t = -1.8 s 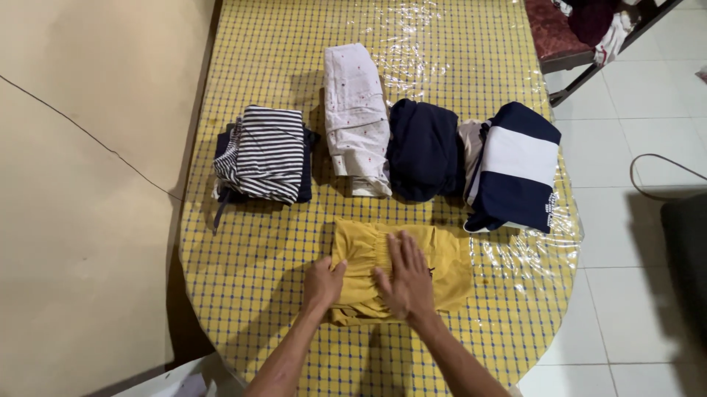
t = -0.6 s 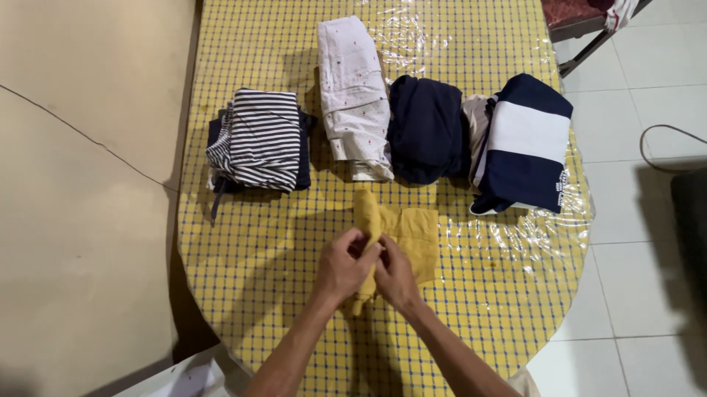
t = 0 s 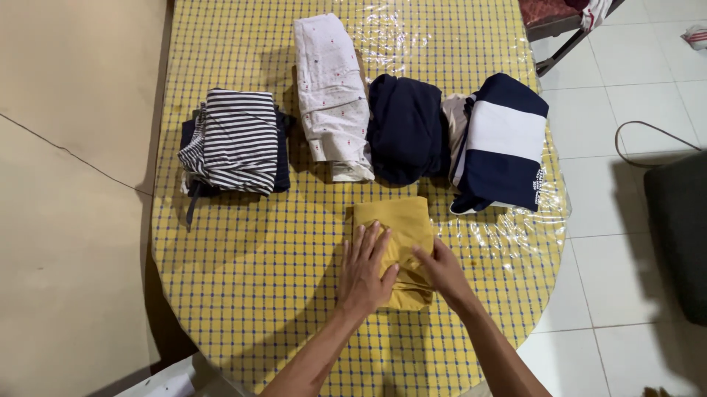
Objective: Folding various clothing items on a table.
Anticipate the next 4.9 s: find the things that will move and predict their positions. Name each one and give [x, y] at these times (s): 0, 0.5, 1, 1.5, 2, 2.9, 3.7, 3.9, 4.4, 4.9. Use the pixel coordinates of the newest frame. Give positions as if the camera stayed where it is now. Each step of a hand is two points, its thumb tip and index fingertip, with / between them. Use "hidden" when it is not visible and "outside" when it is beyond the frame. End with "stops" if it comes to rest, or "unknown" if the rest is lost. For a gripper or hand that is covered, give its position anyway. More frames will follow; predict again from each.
mustard yellow shorts: [393, 253] [390, 252] [396, 252] [391, 250] [398, 253] [476, 156] [492, 144] stops
black and white striped shorts: [234, 142] [234, 142] [234, 142] [234, 142] [234, 142] [234, 142] [234, 142] [234, 142] [234, 142] [248, 139]
left hand: [396, 265]/[385, 229] [393, 247]/[385, 214] [395, 253]/[385, 225] [386, 251]/[365, 215] [381, 264]/[370, 240] [460, 160]/[462, 157] [420, 152]/[408, 157] [362, 145]/[354, 153] [252, 144]/[232, 133] [246, 153]/[200, 132]
right hand: [415, 247]/[412, 246] [376, 252]/[383, 217] [384, 236]/[384, 206] [401, 228]/[422, 199] [392, 255]/[403, 198] [491, 123]/[515, 81] [474, 135]/[491, 100] [445, 153]/[456, 114] [370, 167]/[372, 123] [261, 176]/[261, 129]

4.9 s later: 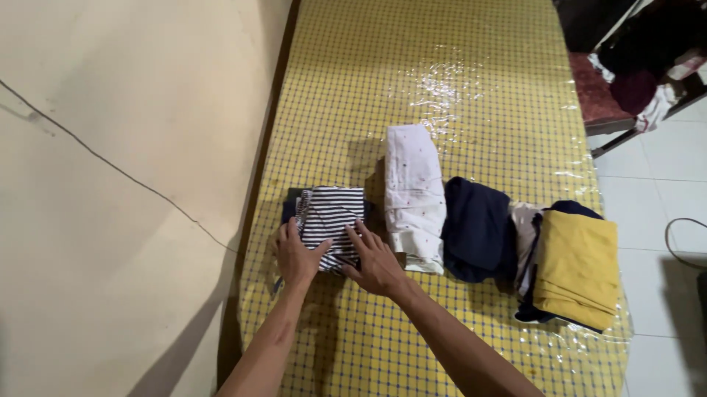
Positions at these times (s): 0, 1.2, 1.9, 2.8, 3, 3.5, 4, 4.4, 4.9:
black and white striped shorts: [331, 227] [378, 259] [434, 341] [482, 396] outside [488, 354] [505, 379] [480, 353] [470, 363]
left hand: [328, 240]/[290, 218] [377, 263]/[367, 247] [418, 314]/[431, 308] [459, 386]/[429, 333] [490, 368]/[450, 349] [429, 305]/[413, 308] [468, 329]/[474, 324] [368, 317]/[374, 310] [429, 323]/[420, 312]
right hand: [344, 269]/[350, 225] [389, 252]/[382, 253] [444, 343]/[440, 309] [496, 385]/[502, 366] [500, 358]/[491, 353] [563, 323]/[550, 301] [478, 343]/[476, 315] [559, 335]/[550, 322] [499, 345]/[506, 324]

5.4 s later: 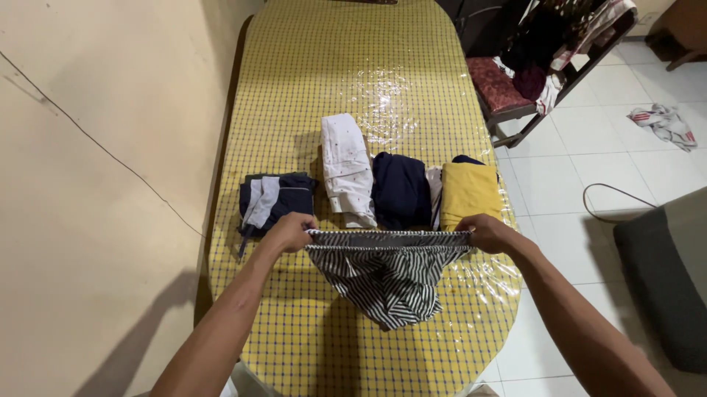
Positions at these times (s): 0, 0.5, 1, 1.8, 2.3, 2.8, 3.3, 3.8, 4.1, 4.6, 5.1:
black and white striped shorts: [389, 275] [386, 268] [381, 261] [393, 255] [391, 271] [387, 270] [407, 226] [392, 254] [384, 267] stops
left hand: [311, 238]/[313, 232] [327, 229]/[313, 233] [308, 217]/[300, 216] [339, 201]/[329, 203] [367, 218]/[371, 204] [329, 245]/[316, 240] [327, 176]/[342, 153] [332, 233]/[337, 221] [370, 261]/[375, 247] [340, 246]/[357, 252] [340, 282]/[347, 262]
right hand: [466, 240]/[458, 235] [449, 237]/[446, 229] [450, 233]/[448, 226] [445, 244]/[454, 245] [403, 260]/[401, 253] [462, 239]/[447, 232] [488, 179]/[467, 169] [454, 259]/[450, 253] [416, 290]/[407, 256] [418, 259]/[418, 251] [424, 308]/[431, 272]

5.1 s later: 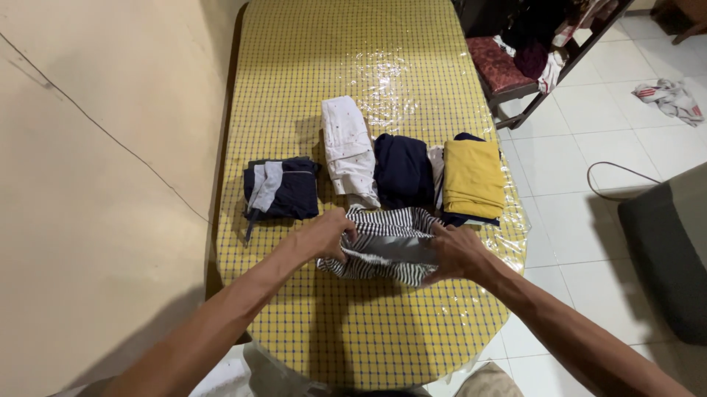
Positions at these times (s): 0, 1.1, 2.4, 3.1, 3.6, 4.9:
black and white striped shorts: [387, 246] [393, 229] [390, 270] [390, 254] [381, 275] [383, 264]
left hand: [342, 263]/[349, 243] [338, 216]/[319, 212] [349, 240]/[333, 239] [333, 236]/[310, 230] [408, 271]/[403, 237] [347, 227]/[338, 221]
right hand: [426, 286]/[432, 251] [459, 201]/[461, 202] [433, 232]/[457, 243] [452, 213]/[468, 222] [399, 252]/[394, 240] [457, 224]/[462, 217]

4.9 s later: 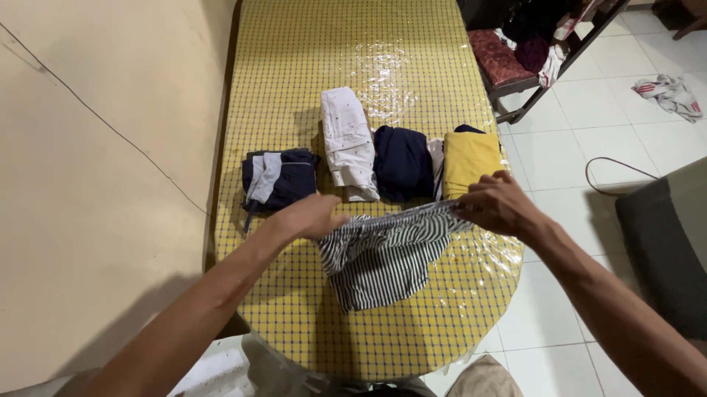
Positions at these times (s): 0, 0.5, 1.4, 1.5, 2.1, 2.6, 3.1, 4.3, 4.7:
black and white striped shorts: [381, 256] [379, 264] [384, 256] [384, 260] [399, 261] [402, 266] [461, 239] [376, 247] [383, 262]
left hand: [346, 219]/[337, 213] [336, 246]/[320, 231] [339, 224]/[336, 213] [333, 226]/[340, 215] [351, 245]/[360, 229] [356, 280]/[341, 260] [400, 259]/[386, 253] [326, 192]/[325, 191] [314, 221]/[314, 229]
right hand: [455, 217]/[460, 210] [443, 252]/[443, 242] [455, 228]/[457, 225] [447, 225]/[455, 226] [471, 214]/[450, 191] [483, 229]/[479, 217] [516, 173]/[516, 159] [429, 235]/[427, 238] [449, 266]/[461, 264]

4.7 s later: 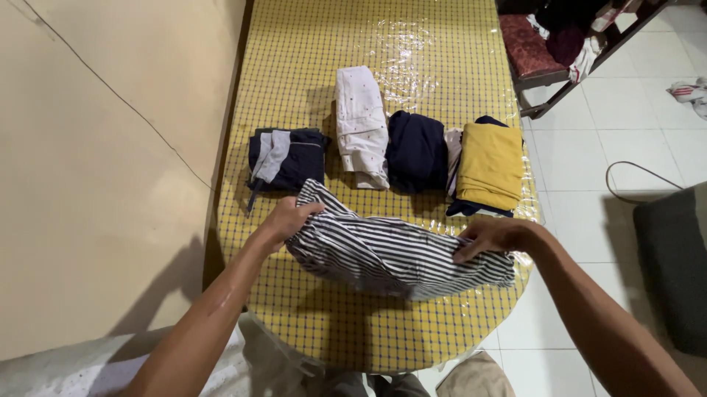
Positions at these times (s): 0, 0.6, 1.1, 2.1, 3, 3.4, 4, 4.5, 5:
black and white striped shorts: [387, 251] [373, 255] [373, 259] [376, 256] [373, 261] [375, 259] stops
left hand: [319, 204]/[319, 212] [312, 209]/[309, 218] [314, 216]/[313, 214] [313, 227]/[303, 236] [308, 249]/[306, 254] [311, 247]/[305, 259] [308, 237]/[302, 241] [306, 265]/[296, 266] [309, 255]/[297, 274]
right hand: [454, 262]/[466, 261] [427, 248]/[446, 208] [435, 252]/[437, 251] [450, 226]/[450, 229] [447, 270]/[456, 280] [464, 245]/[462, 251] [459, 213]/[458, 212] [447, 267]/[451, 264] [451, 267]/[451, 276]

